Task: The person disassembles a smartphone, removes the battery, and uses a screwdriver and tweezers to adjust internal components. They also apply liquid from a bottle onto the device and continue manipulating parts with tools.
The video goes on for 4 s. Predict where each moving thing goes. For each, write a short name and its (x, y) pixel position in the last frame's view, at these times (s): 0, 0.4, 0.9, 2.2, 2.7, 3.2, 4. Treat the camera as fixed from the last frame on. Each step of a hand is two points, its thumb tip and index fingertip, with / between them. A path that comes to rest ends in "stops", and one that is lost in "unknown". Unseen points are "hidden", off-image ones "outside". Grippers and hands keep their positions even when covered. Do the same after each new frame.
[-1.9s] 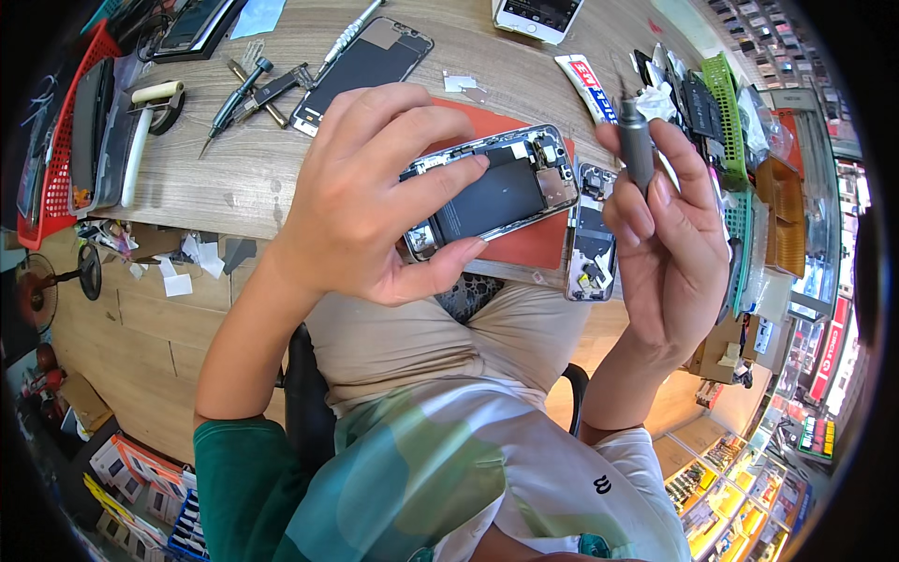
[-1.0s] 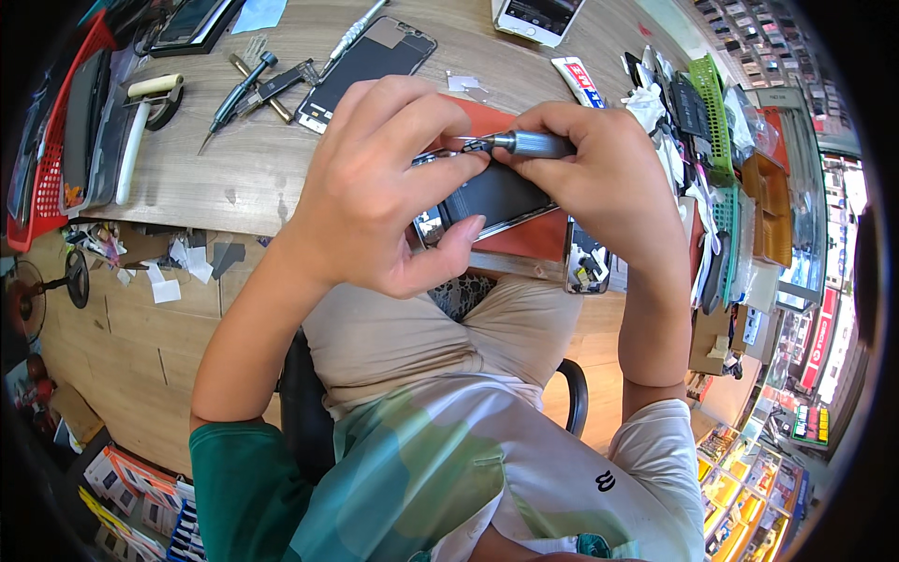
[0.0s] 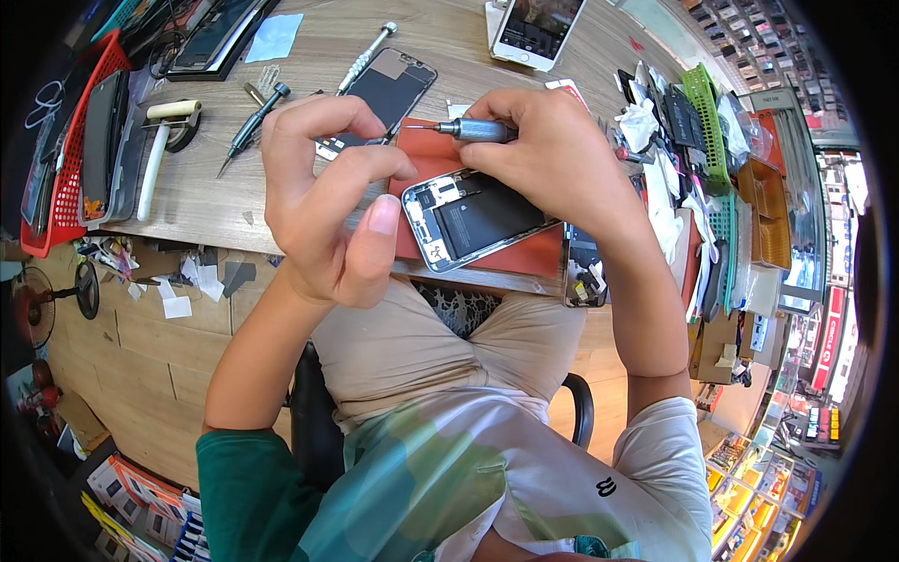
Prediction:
gray precision screwdriver: (475, 131) (510, 111) (592, 174) (558, 226) (535, 204) (530, 199) (518, 201)
left hand: (386, 214)/(390, 161) (407, 212)/(408, 164) (415, 202)/(417, 157) (464, 288)/(442, 196) (466, 295)/(447, 201) stops
right hand: (473, 147)/(478, 126) (488, 131)/(496, 113) (598, 196)/(590, 165) (553, 243)/(574, 217) (533, 226)/(549, 208) (528, 224)/(543, 205) (512, 225)/(535, 202)

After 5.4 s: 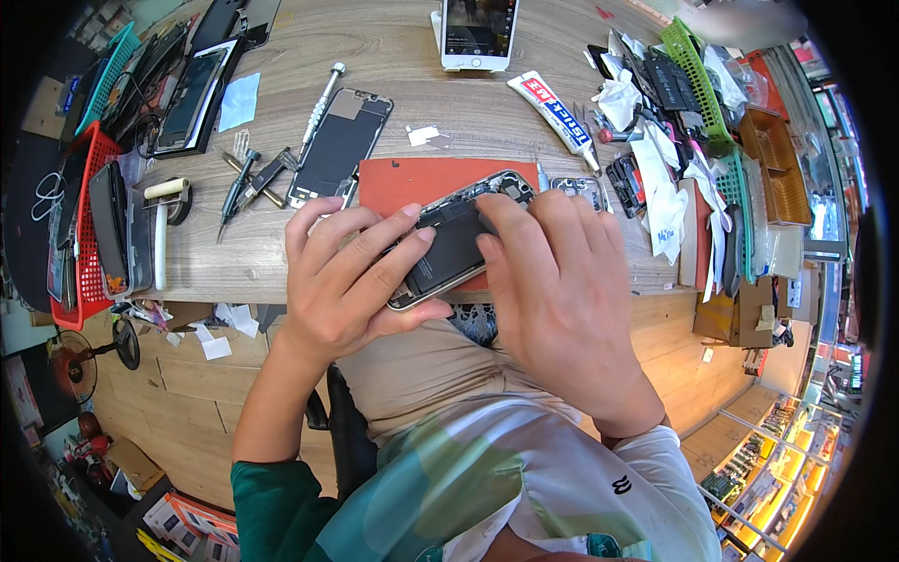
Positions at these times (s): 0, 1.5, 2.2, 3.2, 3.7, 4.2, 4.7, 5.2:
gray precision screwdriver: (485, 218) (489, 218) (488, 216) (490, 224) (496, 225) stops

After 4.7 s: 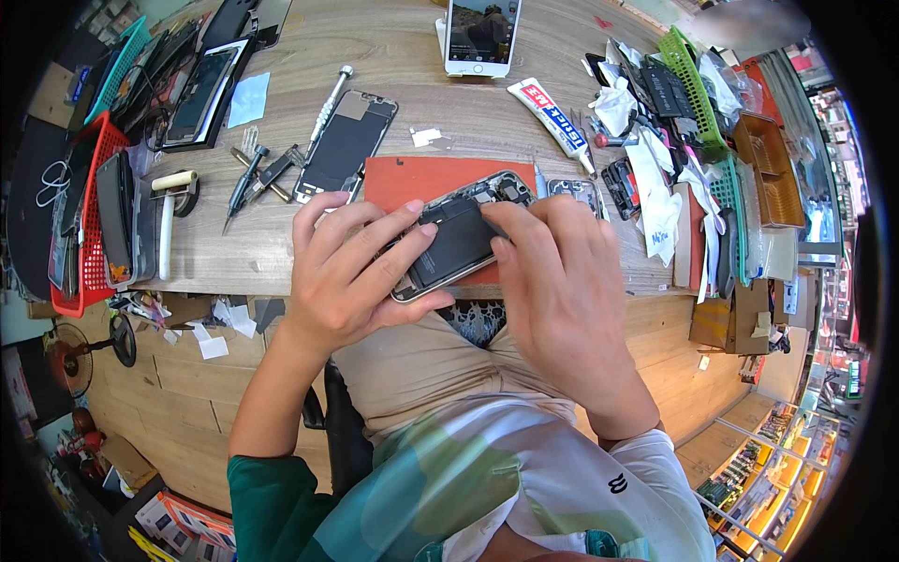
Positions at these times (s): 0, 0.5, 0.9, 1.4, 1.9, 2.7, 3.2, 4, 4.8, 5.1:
gray precision screwdriver: (494, 223) (499, 222) (501, 224) (506, 227) (613, 178) (655, 222) (654, 222) (651, 222) stops
left hand: (444, 299)/(422, 228) (444, 300)/(422, 229) (444, 299)/(424, 231) (438, 298)/(425, 236) (422, 280)/(415, 233) (449, 202)/(451, 193) (452, 200)/(461, 185) (405, 177)/(398, 167) (399, 168)/(395, 160) (395, 174)/(396, 164)
right hand: (501, 250)/(498, 212) (503, 249)/(507, 206) (510, 247)/(510, 212) (514, 253)/(519, 217) (622, 209)/(630, 177) (661, 238)/(665, 219) (659, 237)/(665, 220) (656, 235)/(662, 218) stops

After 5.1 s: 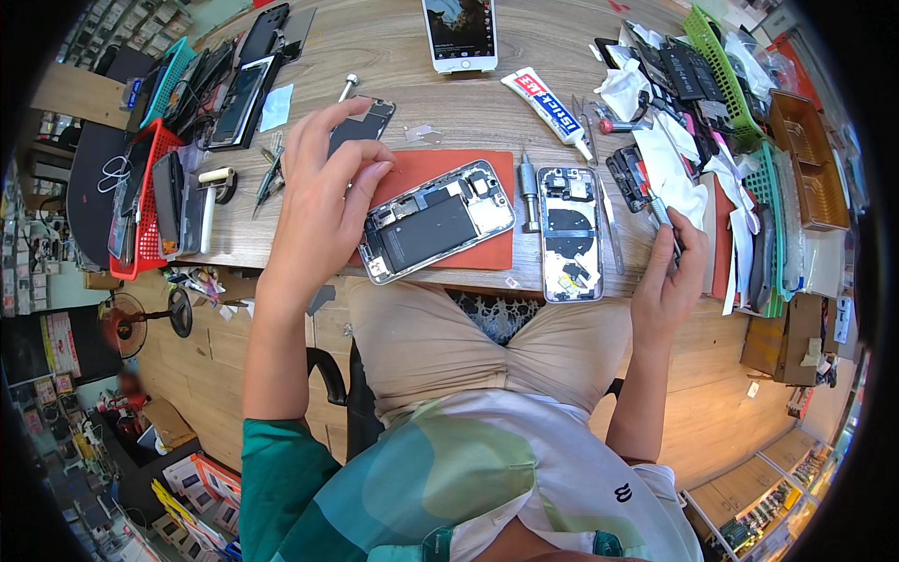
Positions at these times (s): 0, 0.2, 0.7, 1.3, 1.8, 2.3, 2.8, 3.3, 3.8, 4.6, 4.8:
left hand: (378, 167)/(378, 159) (377, 168)/(381, 159) (387, 196)/(392, 181) (408, 238)/(420, 200) (410, 245)/(419, 202) (411, 242)/(423, 198) (410, 241)/(422, 200) (404, 240)/(411, 209) (386, 224)/(386, 200) (413, 263)/(424, 202) (415, 262)/(425, 204)
right hand: (665, 231)/(673, 211) (664, 230)/(671, 211) (665, 228)/(671, 209) (667, 227)/(671, 209) (666, 228)/(672, 209) (665, 226)/(671, 206) (665, 227)/(671, 207) (663, 224)/(669, 207) (643, 218)/(655, 204) (489, 213)/(458, 187) (484, 212)/(453, 187)

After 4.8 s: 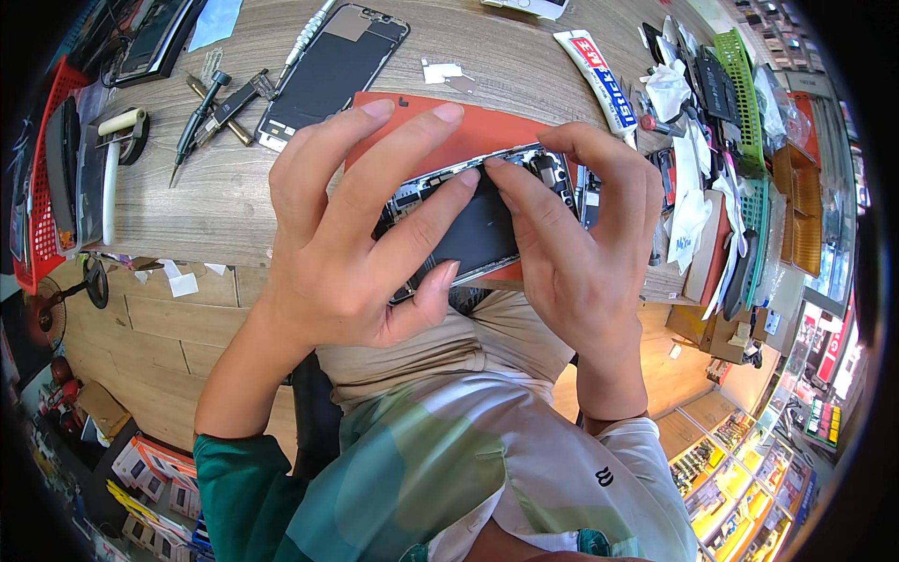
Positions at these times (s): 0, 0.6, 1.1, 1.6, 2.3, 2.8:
opened smartphone with black battery: (473, 221) (474, 221) (476, 222) (479, 217) (479, 217) (437, 201)
left hand: (432, 263)/(456, 182) (435, 258)/(453, 177) (432, 260)/(455, 180) (433, 263)/(430, 182) (411, 295)/(362, 169) (370, 258)/(350, 176)
right hand: (527, 201)/(505, 167) (529, 207)/(501, 168) (535, 197)/(513, 169) (665, 224)/(670, 206) (660, 267)/(672, 254) (671, 274)/(681, 261)

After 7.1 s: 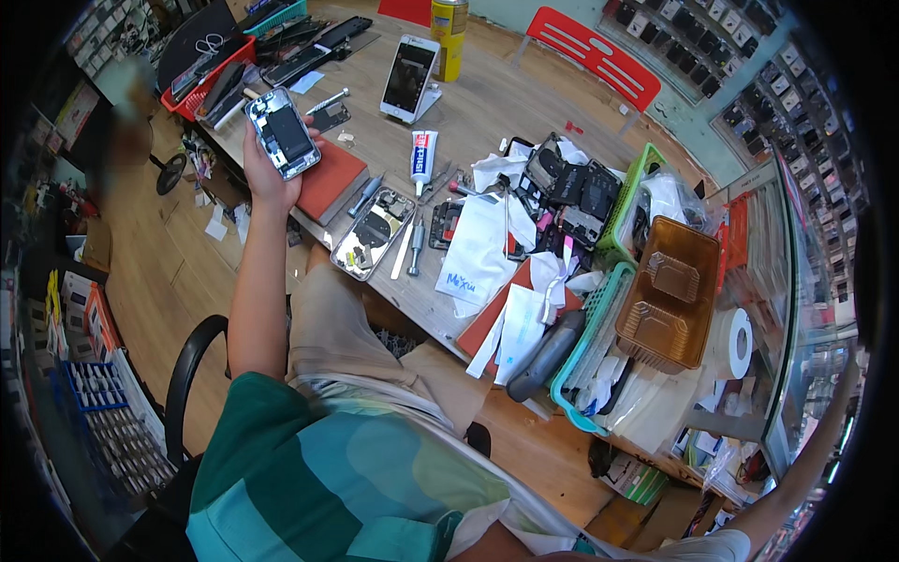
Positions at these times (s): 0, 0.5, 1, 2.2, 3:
opened smartphone with black battery: (282, 133) (299, 133) (306, 143) (279, 211) (274, 213)
left hand: (247, 125)/(291, 105) (269, 120)/(314, 108) (280, 127)/(328, 125) (268, 161)/(316, 222) (261, 161)/(313, 219)

